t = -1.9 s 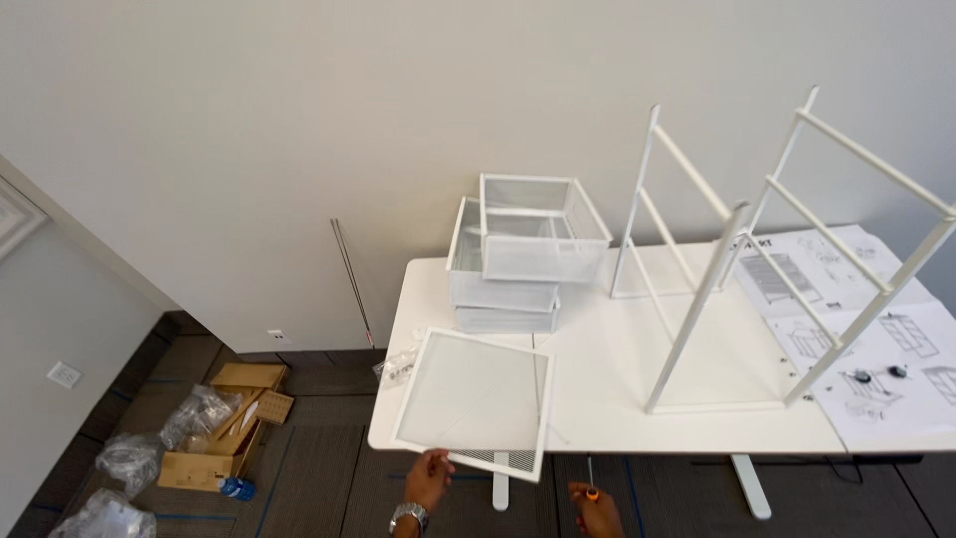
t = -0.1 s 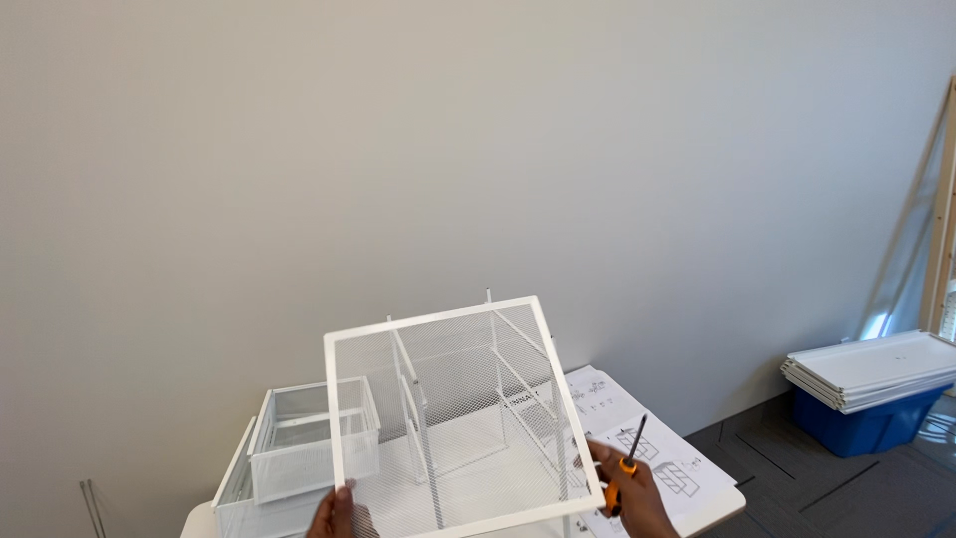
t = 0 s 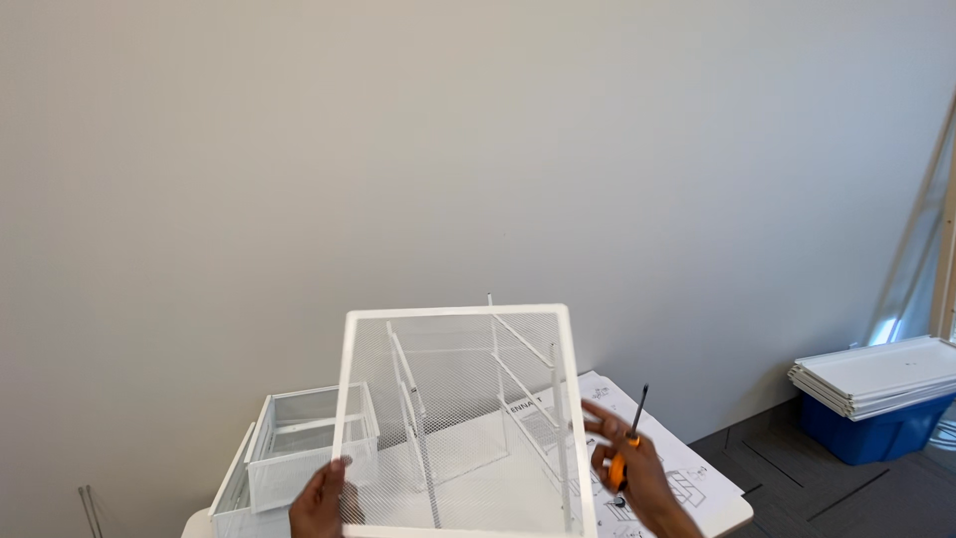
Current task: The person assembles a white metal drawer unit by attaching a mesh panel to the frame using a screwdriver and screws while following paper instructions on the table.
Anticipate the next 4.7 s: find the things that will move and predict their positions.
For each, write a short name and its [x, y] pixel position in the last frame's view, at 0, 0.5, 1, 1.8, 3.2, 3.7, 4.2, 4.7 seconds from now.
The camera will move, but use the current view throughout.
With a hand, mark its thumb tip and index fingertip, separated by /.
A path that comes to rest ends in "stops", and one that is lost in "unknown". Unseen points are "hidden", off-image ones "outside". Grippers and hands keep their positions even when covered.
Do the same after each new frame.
white mesh top panel: [462, 424] [468, 373] [472, 325] [451, 383] [444, 337] [455, 341] [456, 339] [463, 338]
orange-handled screwdriver: [632, 436] [623, 340] [608, 321] [576, 387] [579, 361] stops
left hand: [337, 463]/[346, 461] [354, 339]/[363, 350] [397, 334]/[398, 330] [384, 391]/[388, 395] [377, 349]/[382, 354] [381, 354]/[380, 355] [384, 351]/[384, 356] [389, 349]/[389, 354]
right hand: [609, 418]/[583, 403] [590, 340]/[583, 327] [588, 316]/[571, 322] [550, 390]/[543, 392] [551, 374]/[557, 332] [547, 373]/[545, 344] [554, 364]/[543, 348] [559, 364]/[548, 352]

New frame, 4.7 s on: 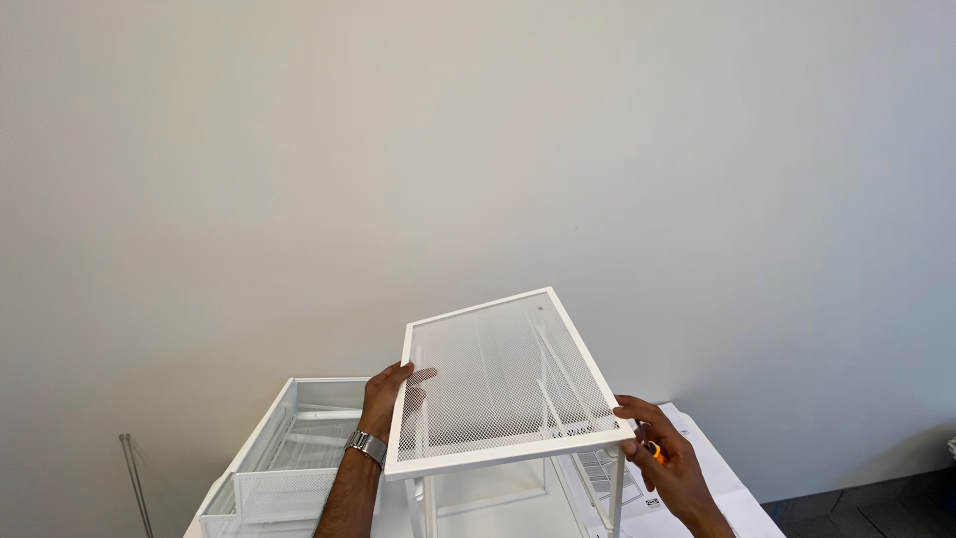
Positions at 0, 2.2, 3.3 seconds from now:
white mesh top panel: [499, 377] [518, 370] [510, 368]
orange-handled screwdriver: [653, 447] [649, 407] [620, 377]
left hand: [414, 365]/[414, 370] [316, 480]/[338, 477] [383, 451]/[353, 443]
right hand: [627, 439]/[615, 414] [640, 391]/[602, 380] [592, 374]/[589, 377]

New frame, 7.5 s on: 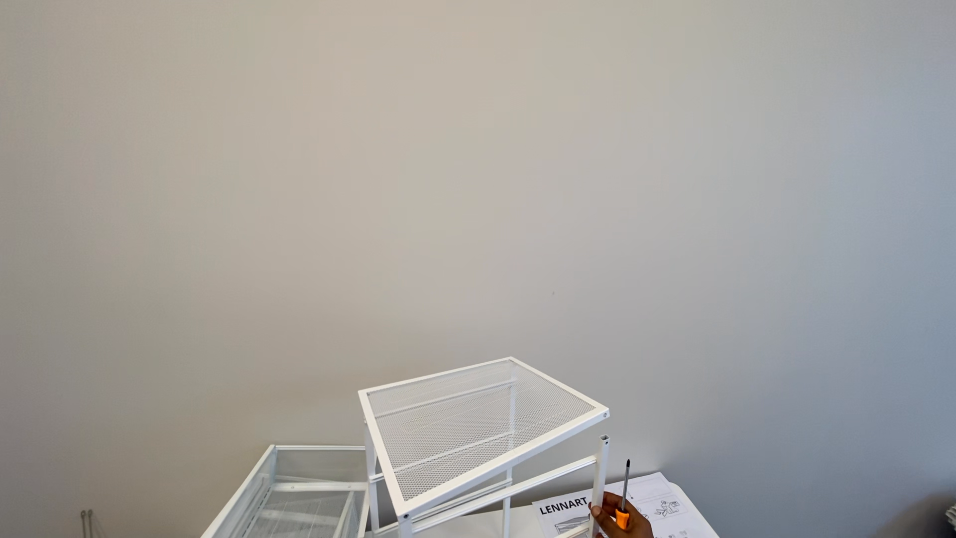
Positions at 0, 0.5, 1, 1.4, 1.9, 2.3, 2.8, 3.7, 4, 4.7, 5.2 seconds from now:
orange-handled screwdriver: [623, 511] [622, 527] [626, 525] outside outside outside outside outside outside outside outside
white metal drawer unit frame: [481, 501] [478, 508] [478, 511] [483, 522] [487, 537] stops
right hand: [592, 505]/[596, 498] [588, 520]/[593, 513] [596, 517]/[594, 512] [601, 533]/[602, 528] [615, 532]/[611, 523] outside outside outside outside outside outside

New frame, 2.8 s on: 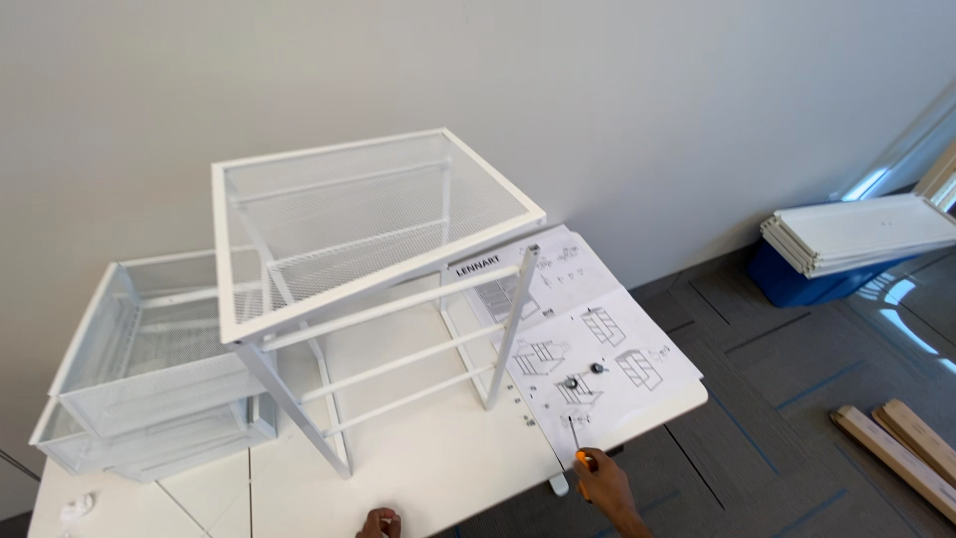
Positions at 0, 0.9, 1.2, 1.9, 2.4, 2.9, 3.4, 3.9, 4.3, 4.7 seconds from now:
orange-handled screwdriver: [581, 454] [568, 404] [530, 402] [536, 408] [538, 407] [541, 399] [528, 426] [434, 451] [417, 467] [442, 450]
small metal screw: hidden hidden hidden hidden hidden [522, 375] [498, 391] [382, 407] [355, 434] [383, 426]
left hand: [389, 499]/[383, 499] [404, 529]/[404, 526] [405, 531]/[405, 529] [405, 530]/[406, 529] [406, 531]/[406, 529] [405, 527]/[406, 527] [409, 530]/[409, 525] outside [380, 472]/[367, 443] [385, 439]/[373, 401]
right hand: [573, 459]/[574, 453] [572, 411]/[568, 402] [535, 411]/[523, 408] [540, 416]/[529, 412] [538, 413]/[529, 410] [545, 409]/[533, 406] [537, 444]/[520, 441] [452, 479]/[429, 465] [437, 486]/[413, 479] [463, 465]/[440, 459]

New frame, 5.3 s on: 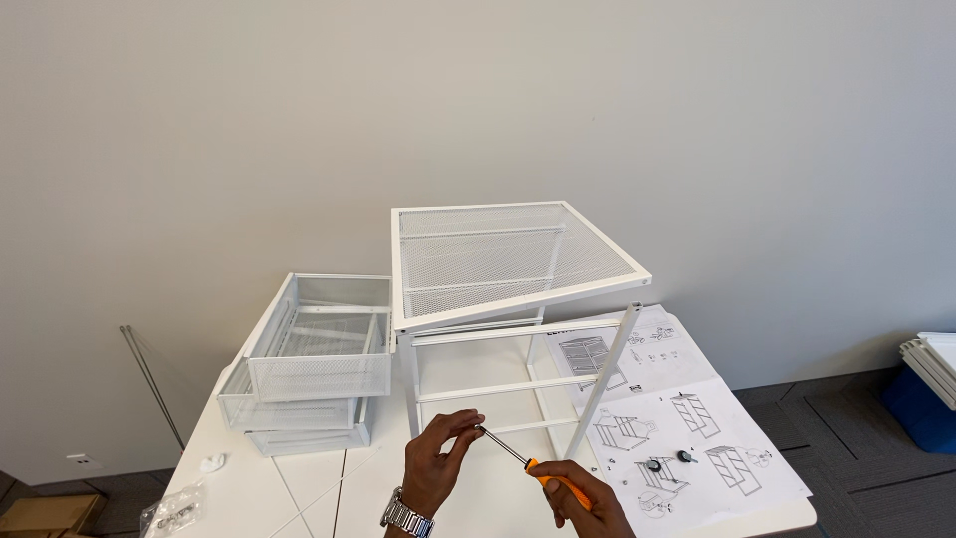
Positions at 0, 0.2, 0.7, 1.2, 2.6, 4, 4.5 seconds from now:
orange-handled screwdriver: [532, 466] [514, 465] [473, 449] [473, 441] [437, 396] [427, 390] [426, 392]
small metal screw: [478, 426] [462, 425] [423, 398] [431, 384] [408, 337] stops
left hand: [474, 432]/[474, 414] [458, 427]/[462, 413] [414, 417]/[416, 387] [404, 404]/[404, 370] [411, 300]/[414, 313] [414, 296]/[399, 317] [417, 297]/[397, 318]
right hand: [551, 482]/[527, 475] [532, 478]/[510, 473] [491, 463]/[474, 458] [492, 456]/[475, 450] [446, 423]/[429, 403] [438, 413]/[425, 393] [435, 418]/[437, 391]

